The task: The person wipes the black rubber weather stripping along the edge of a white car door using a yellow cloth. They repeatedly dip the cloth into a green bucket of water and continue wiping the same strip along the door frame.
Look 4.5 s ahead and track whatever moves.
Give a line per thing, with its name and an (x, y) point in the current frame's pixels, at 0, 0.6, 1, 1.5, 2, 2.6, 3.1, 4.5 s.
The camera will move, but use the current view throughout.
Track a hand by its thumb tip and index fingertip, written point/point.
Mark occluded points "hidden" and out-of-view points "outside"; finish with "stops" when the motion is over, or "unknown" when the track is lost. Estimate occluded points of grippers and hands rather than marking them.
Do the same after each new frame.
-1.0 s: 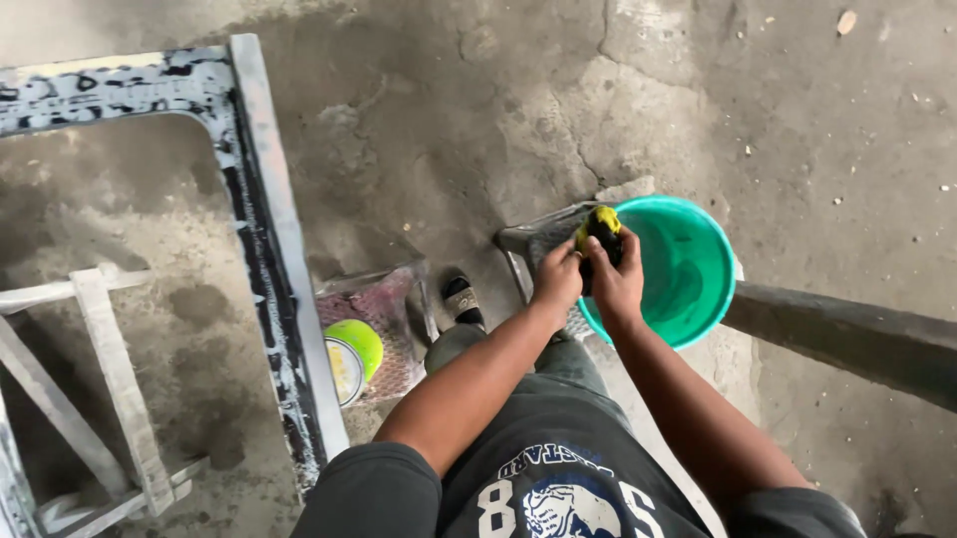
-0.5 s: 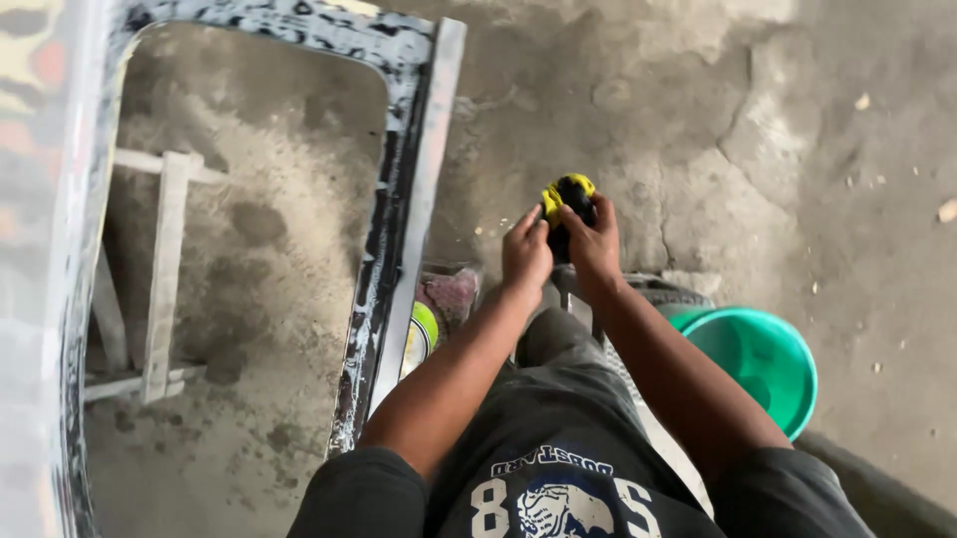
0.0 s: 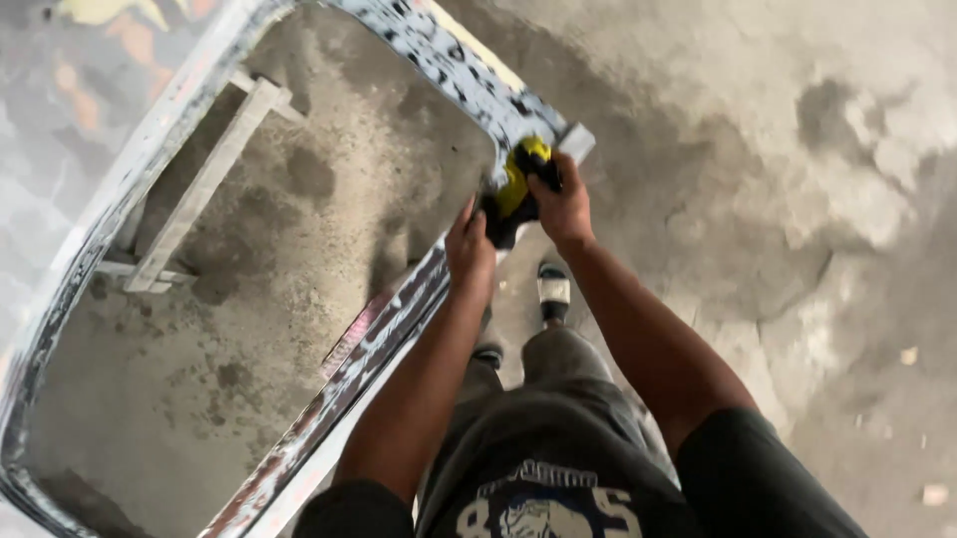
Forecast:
yellow and black cloth: (526, 169) (518, 165) (531, 117) (516, 126) (508, 183) (477, 222) (507, 167) (501, 163)
dark sanding block: (496, 224) (463, 231) (465, 214) (510, 214) (526, 236) (523, 226) (551, 175) (513, 227)
left hand: (482, 218)/(480, 197) (456, 240)/(451, 229) (457, 225)/(453, 213) (528, 218)/(506, 222) (540, 233)/(518, 245) (550, 197)/(523, 215) (558, 132)/(547, 164) (515, 168)/(514, 213)
right hand: (533, 181)/(548, 157) (481, 226)/(484, 181) (546, 137)/(516, 119) (558, 147)/(526, 156) (553, 166)/(534, 202) (509, 198)/(493, 232) (534, 131)/(530, 163) (529, 125)/(519, 155)

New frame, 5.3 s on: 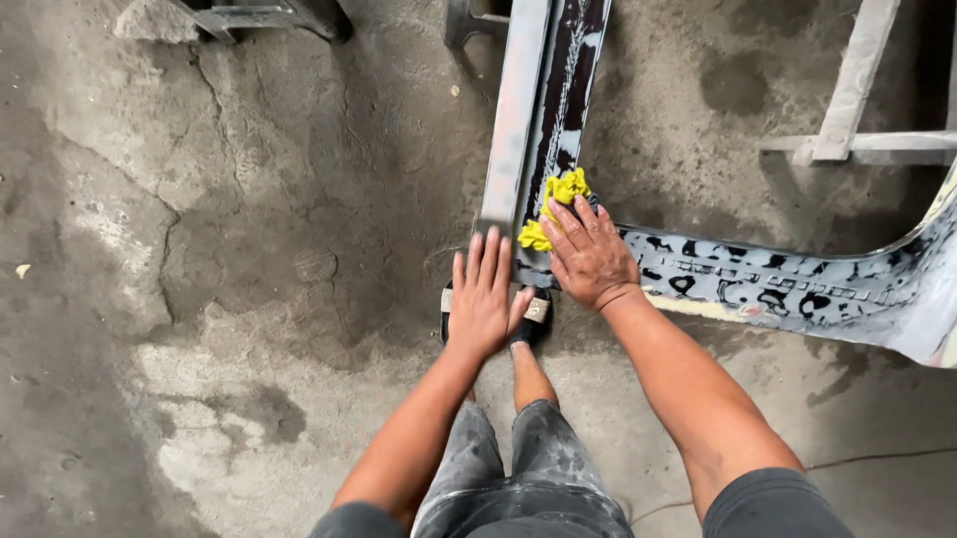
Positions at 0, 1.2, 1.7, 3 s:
yellow and black cloth: (559, 200) (558, 202) (560, 199) (881, 288)
dark sanding block: (493, 233) (489, 235) (501, 173) (798, 300)
left hand: (531, 294)/(501, 243) (527, 297)/(499, 245) (528, 238)/(511, 185) (774, 341)/(798, 310)
right hand: (551, 256)/(543, 217) (551, 255)/(544, 216) (553, 255)/(544, 217) (887, 327)/(881, 304)

